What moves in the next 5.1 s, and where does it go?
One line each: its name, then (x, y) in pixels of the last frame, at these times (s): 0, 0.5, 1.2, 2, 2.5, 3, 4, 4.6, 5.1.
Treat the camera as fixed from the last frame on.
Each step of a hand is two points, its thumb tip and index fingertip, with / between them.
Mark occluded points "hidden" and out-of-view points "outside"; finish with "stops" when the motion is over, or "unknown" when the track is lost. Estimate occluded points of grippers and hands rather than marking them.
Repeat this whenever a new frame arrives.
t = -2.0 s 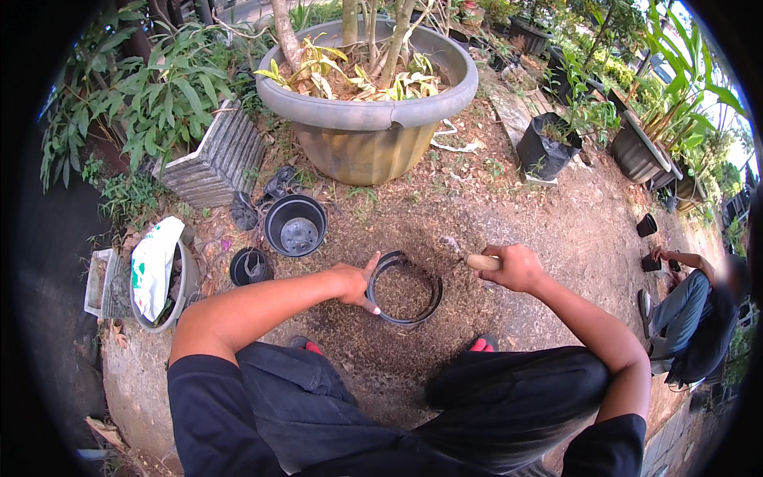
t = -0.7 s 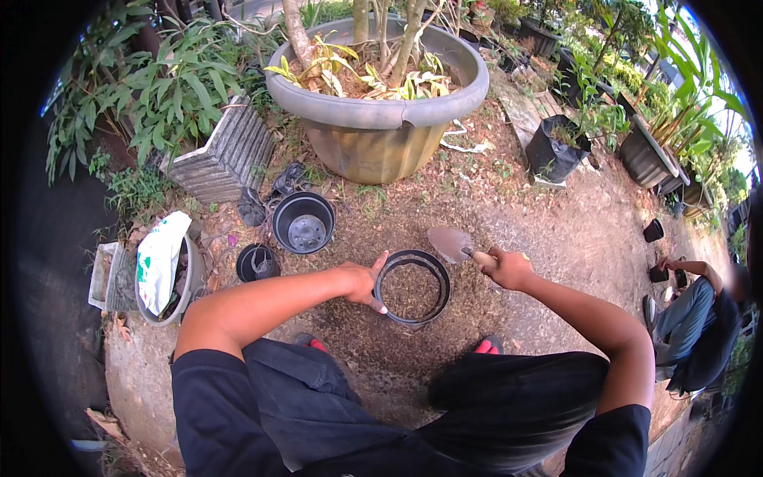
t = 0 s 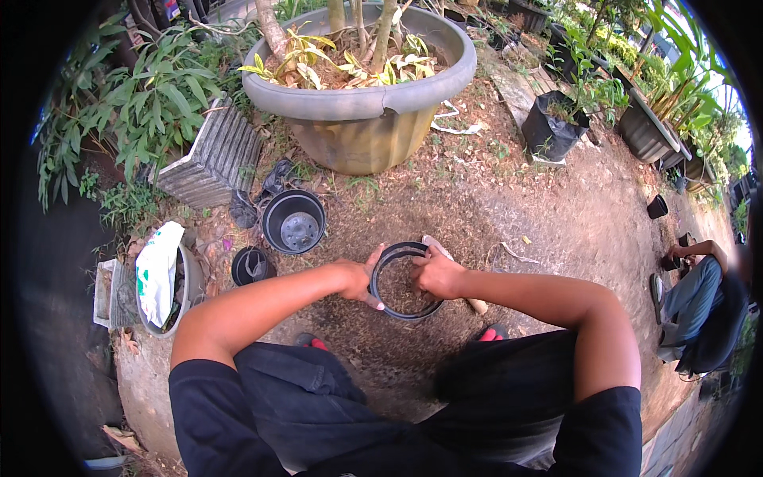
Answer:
right hand: (429, 294)/(425, 292) (423, 287)/(423, 285) (421, 255)/(419, 249) (425, 284)/(423, 278) (426, 241)/(427, 236) (429, 275)/(427, 266) (409, 262)/(402, 260) (412, 261)/(410, 261) (428, 252)/(426, 244)

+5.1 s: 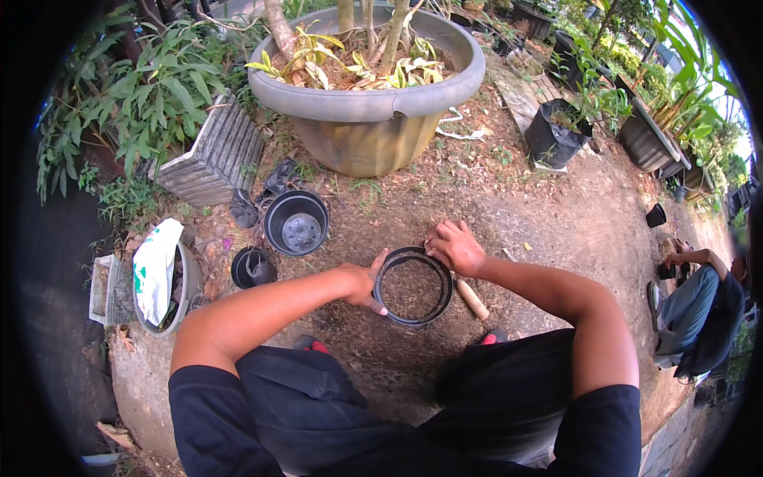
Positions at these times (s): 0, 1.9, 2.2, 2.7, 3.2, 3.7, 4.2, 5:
garden trowel with wooden handle: (459, 281) (459, 281) (459, 281) (459, 273) (471, 244) (451, 286) (483, 270) (451, 230)
right hand: (431, 257)/(430, 248) (420, 315)/(425, 311) (466, 288)/(464, 286) (462, 303)/(471, 288) (479, 274)/(480, 259) (451, 294)/(456, 289) (488, 278)/(492, 273) (462, 248)/(468, 236)

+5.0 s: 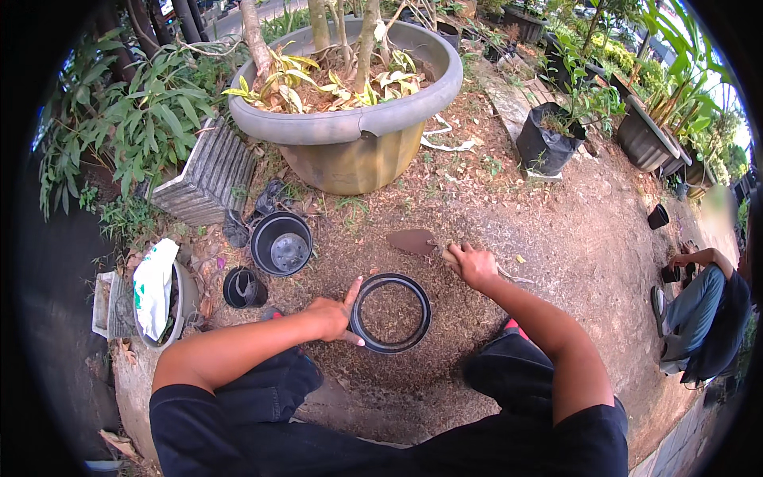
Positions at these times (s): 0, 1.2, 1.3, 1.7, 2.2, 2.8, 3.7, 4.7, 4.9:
garden trowel with wooden handle: (434, 247) (454, 277) (445, 278) (440, 280) (434, 271) (443, 267) (432, 279) (437, 275) (438, 279)
left hand: (365, 347)/(357, 278) (364, 342)/(358, 276) (364, 339)/(357, 276) (374, 327)/(359, 272) (371, 302)/(373, 263) (395, 296)/(391, 291) (411, 284)/(417, 271) (364, 285)/(361, 278) (362, 289)/(362, 282)
right hand: (450, 264)/(455, 251) (473, 284)/(478, 281) (467, 287)/(472, 283) (456, 294)/(465, 286) (448, 284)/(452, 279) (456, 279)/(462, 277) (448, 295)/(456, 287) (456, 290)/(462, 282) (456, 295)/(463, 284)

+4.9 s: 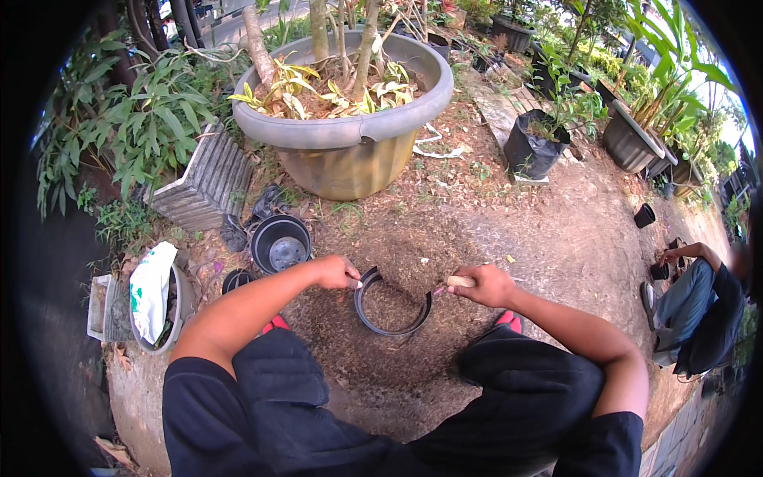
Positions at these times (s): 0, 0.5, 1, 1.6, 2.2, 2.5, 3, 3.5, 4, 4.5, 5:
garden trowel with wooden handle: (433, 275) (434, 273) (435, 263) (422, 280) (449, 257) (473, 273) (433, 247) (431, 253) (430, 242) (428, 282) (444, 254)
left hand: (359, 289)/(359, 282) (359, 289)/(357, 283) (359, 290)/(356, 283) (359, 289)/(356, 283) (357, 288)/(355, 285) (354, 291)/(352, 292) (351, 298)/(353, 298) (352, 299)/(354, 299) (355, 295)/(355, 296) (351, 295)/(352, 291) (350, 295)/(350, 291)
right hand: (450, 291)/(456, 281) (453, 286)/(460, 276) (455, 277)/(464, 266) (444, 291)/(452, 277) (465, 269)/(473, 262) (487, 285)/(492, 271) (443, 266)/(449, 254) (440, 272)/(442, 258) (439, 257)/(447, 250) (431, 282)/(436, 292) (454, 254)/(456, 261)

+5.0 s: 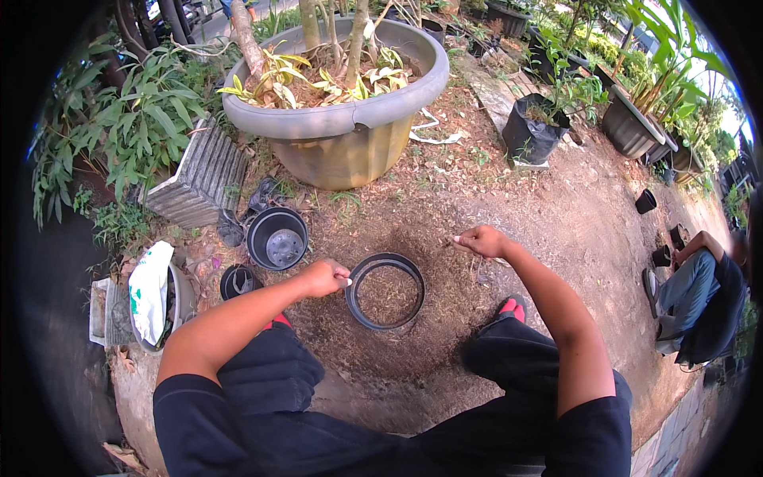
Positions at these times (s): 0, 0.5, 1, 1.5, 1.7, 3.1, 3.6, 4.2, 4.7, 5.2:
garden trowel with wooden handle: (446, 242) (445, 250) (435, 259) (427, 273) (425, 275) (435, 284) (454, 240) (471, 233) (452, 284) (459, 257)
right hand: (456, 241)/(459, 248) (462, 250)/(466, 249) (456, 258)/(461, 253) (444, 273)/(453, 265) (439, 273)/(449, 265) (444, 285)/(451, 275) (467, 243)/(470, 236) (477, 242)/(487, 234) (455, 283)/(460, 293) (476, 254)/(478, 269)

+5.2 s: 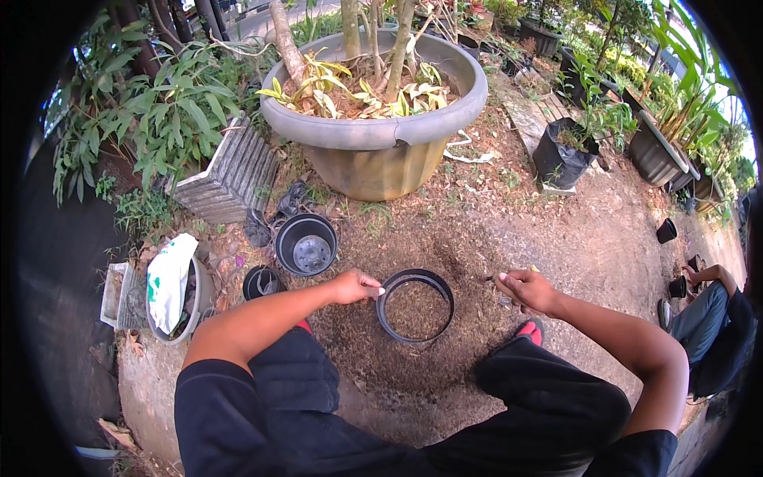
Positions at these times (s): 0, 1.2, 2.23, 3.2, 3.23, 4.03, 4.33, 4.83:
garden trowel with wooden handle: (485, 278) (467, 275) (449, 303) (471, 305) stops
right hand: (502, 277)/(502, 291) (482, 284)/(490, 281) (466, 314)/(472, 302) (457, 278)/(459, 269) (453, 281)/(454, 271) (437, 259)/(436, 251) (419, 285)/(408, 282) (422, 273)/(417, 267)

